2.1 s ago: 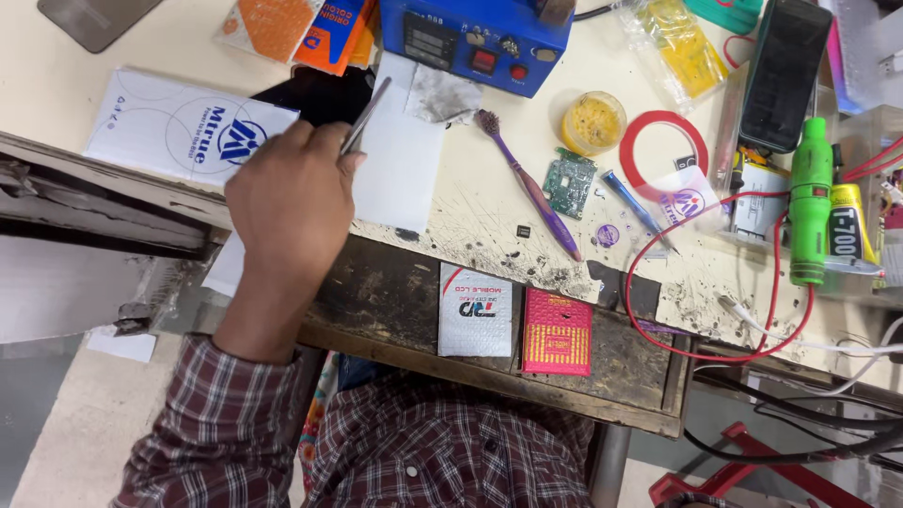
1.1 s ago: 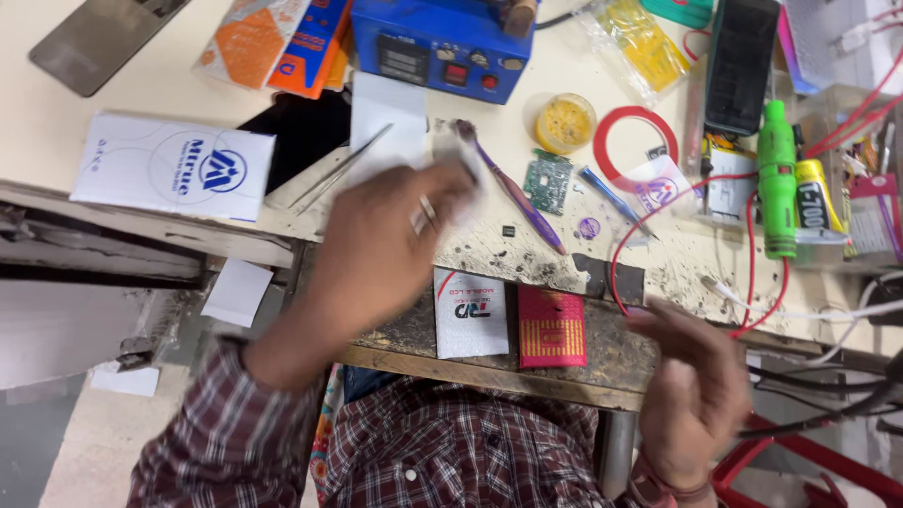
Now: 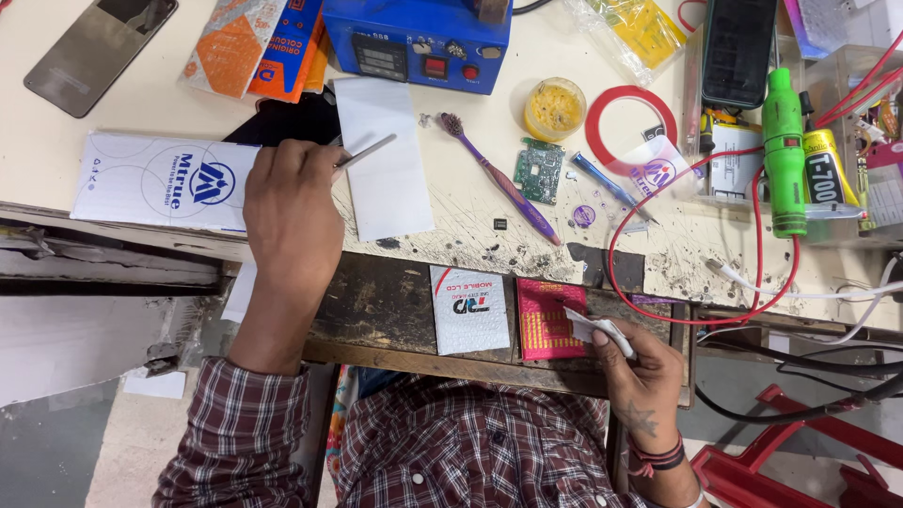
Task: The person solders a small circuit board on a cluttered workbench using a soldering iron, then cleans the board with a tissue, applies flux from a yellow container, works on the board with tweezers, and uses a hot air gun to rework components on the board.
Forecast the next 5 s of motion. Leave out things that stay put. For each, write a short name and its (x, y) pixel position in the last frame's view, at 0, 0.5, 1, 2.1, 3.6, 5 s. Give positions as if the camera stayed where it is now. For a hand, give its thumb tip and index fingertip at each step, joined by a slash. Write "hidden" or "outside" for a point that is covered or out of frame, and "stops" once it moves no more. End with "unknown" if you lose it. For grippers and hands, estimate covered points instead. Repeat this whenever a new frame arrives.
metal tweezers: (343, 162) (426, 178) (392, 179) stops
crumpled white tissue: (597, 330) (589, 329) (497, 218) (598, 185) (559, 195) (546, 245)
left hand: (329, 172)/(338, 152) (419, 189)/(418, 177) (401, 190)/(398, 166) (541, 223)/(550, 178) (527, 213)/(550, 195) (502, 290)/(513, 269)
right hand: (600, 336)/(601, 322) (593, 330)/(592, 310) (505, 256)/(501, 212) (596, 182)/(613, 186) (549, 239)/(561, 191) (564, 305)/(550, 264)

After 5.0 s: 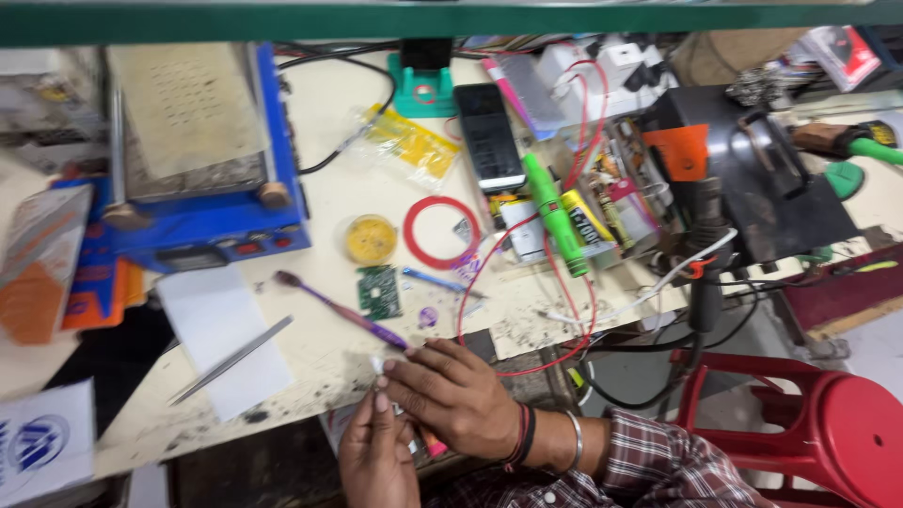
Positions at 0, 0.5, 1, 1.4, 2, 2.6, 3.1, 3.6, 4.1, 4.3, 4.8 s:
crumpled white tissue: (381, 370) (358, 376) (376, 376) (380, 382) (443, 367) (402, 376) (411, 379) (411, 398) (415, 429) (423, 439) (422, 450)
left hand: (381, 400)/(389, 373) (358, 403)/(381, 380) (378, 392)/(399, 373) (381, 403)/(397, 381) (362, 398)/(379, 365) (393, 408)/(399, 378) (396, 410)/(404, 378) (405, 417)/(407, 383) (414, 444)/(413, 415) (420, 455)/(416, 430) (413, 457)/(410, 435)
right hand: (418, 412)/(392, 383) (384, 418)/(368, 387) (387, 411)/(382, 383) (396, 422)/(388, 394) (455, 377)/(450, 363) (419, 416)/(392, 395) (436, 411)/(408, 396) (430, 409)/(423, 395) (431, 441)/(426, 423) (432, 454)/(434, 439) (434, 450)/(435, 442)

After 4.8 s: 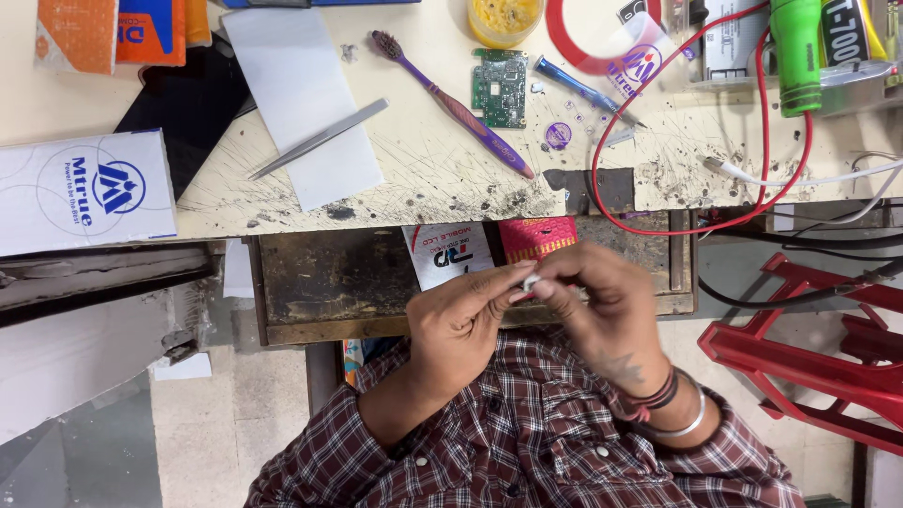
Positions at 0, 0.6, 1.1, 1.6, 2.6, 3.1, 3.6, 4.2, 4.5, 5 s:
metal tweezers: (320, 138) (320, 138) (320, 138) (320, 134) (392, 131) stops
crumpled white tissue: (532, 282) (670, 155) (669, 139) (684, 121) stops
left hand: (519, 287)/(525, 262) (455, 177)/(454, 164) (439, 176)/(441, 156) (314, 143)/(313, 106) (407, 140)/(380, 124) (413, 137)/(380, 125) (415, 139)/(381, 120) (413, 136)/(382, 117) (415, 136)/(380, 115) (421, 141)/(379, 115)
right hand: (540, 286)/(542, 278) (672, 160)/(686, 160) (677, 145)/(685, 140) (706, 156)/(694, 128) (475, 177)/(462, 149) (462, 172)/(457, 141) (460, 175)/(457, 140) (461, 174)/(456, 142) stops

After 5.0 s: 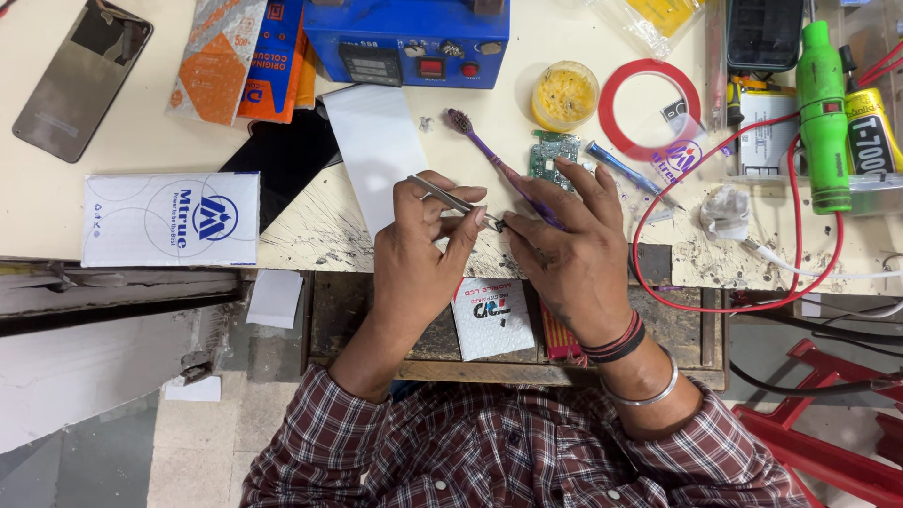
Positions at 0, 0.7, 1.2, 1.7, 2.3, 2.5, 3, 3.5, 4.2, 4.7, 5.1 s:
metal tweezers: (450, 199) (449, 215) (448, 217) (449, 217) (450, 223) (450, 225) (449, 225) (441, 231) stops
green circuit board: (555, 161) (555, 161) (555, 161) (555, 161) (555, 161) (555, 161) (555, 161) (555, 161) (554, 167) (613, 195) (590, 225)
left hand: (480, 211)/(447, 186) (484, 223)/(445, 203) (480, 226)/(445, 203) (478, 227)/(447, 204) (483, 235)/(444, 205) (485, 237)/(446, 208) (486, 237)/(446, 208) (482, 235)/(446, 214) stops
right hand: (512, 238)/(509, 218) (510, 235)/(507, 216) (509, 237)/(508, 218) (510, 238)/(508, 218) (510, 237)/(508, 220) (509, 237)/(508, 219) (557, 227)/(554, 215) (648, 500)/(619, 475) (561, 209)/(565, 163) (658, 190)/(639, 195) (636, 220)/(623, 213)

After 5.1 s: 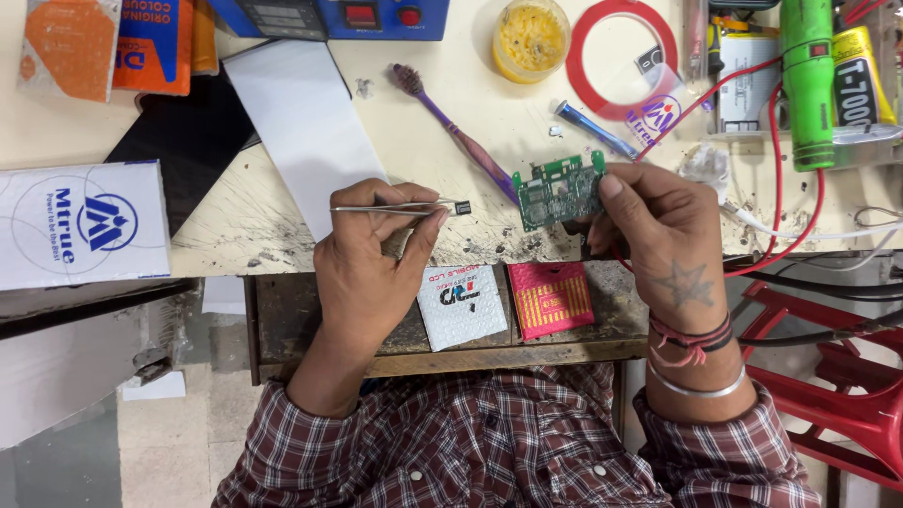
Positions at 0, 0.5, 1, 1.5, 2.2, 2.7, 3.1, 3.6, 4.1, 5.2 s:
metal tweezers: (391, 209) (387, 212) (360, 222) (356, 245) (368, 253) (342, 245) (402, 235) (419, 242) (426, 238) (568, 277)
small black chip: (461, 207) (461, 209) (451, 215) (451, 234) (467, 247) hidden hidden hidden hidden (518, 132)
green circuit board: (560, 193) (533, 220) (498, 222) (482, 223) (463, 224) (463, 224) (461, 225) (458, 223) (461, 223) (470, 220)
left hand: (437, 217)/(391, 194) (436, 216)/(387, 199) (411, 222)/(354, 208) (411, 247)/(355, 228) (428, 259)/(372, 235) (372, 247)/(376, 244) (433, 241)/(413, 201) (439, 257)/(423, 210) (440, 257)/(425, 212) (497, 288)/(492, 260)
right hand: (610, 185)/(595, 178) (569, 230)/(571, 202) (522, 240)/(539, 188) (498, 248)/(492, 204) (481, 257)/(471, 247) (507, 246)/(506, 211) (497, 228)/(494, 200) (450, 242)/(462, 206) (469, 224)/(482, 191) (555, 292)/(552, 271)

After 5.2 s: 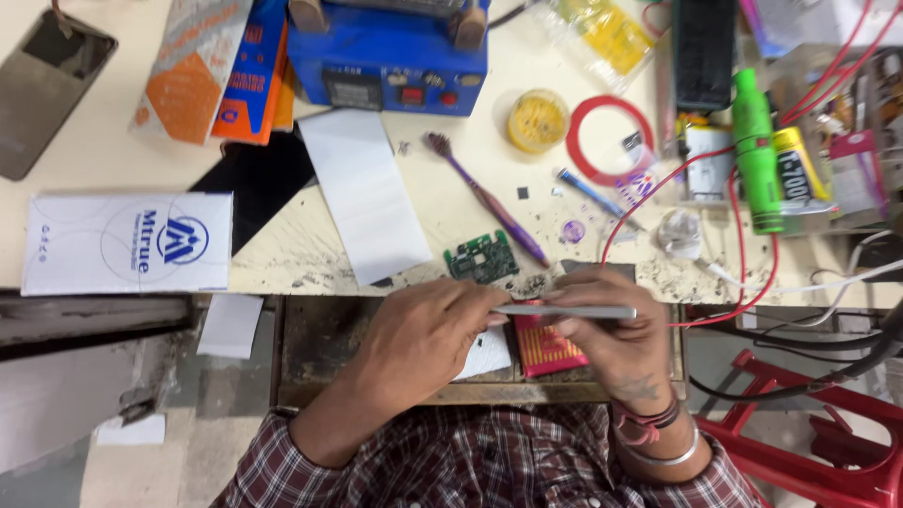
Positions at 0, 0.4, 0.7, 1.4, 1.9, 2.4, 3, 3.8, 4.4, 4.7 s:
metal tweezers: (564, 310) (656, 175) (606, 124) (604, 120) (596, 121) (626, 130) (592, 310) (587, 332) (537, 297) (534, 297)
left hand: (502, 321)/(498, 297) (463, 307)/(485, 241) (470, 305)/(478, 247) (468, 317)/(483, 237) (466, 318)/(484, 241) (472, 317)/(483, 241) (508, 310)/(508, 255) (478, 297)/(504, 247) (469, 296)/(486, 236) (469, 292)/(487, 235)
right hand: (553, 324)/(551, 305) (622, 174)/(629, 157) (586, 124)/(588, 110) (583, 119)/(585, 106) (575, 122)/(578, 107) (610, 132)/(614, 116) (579, 320)/(592, 313) (572, 336)/(577, 318) (537, 302)/(532, 283) (532, 301)/(531, 288)

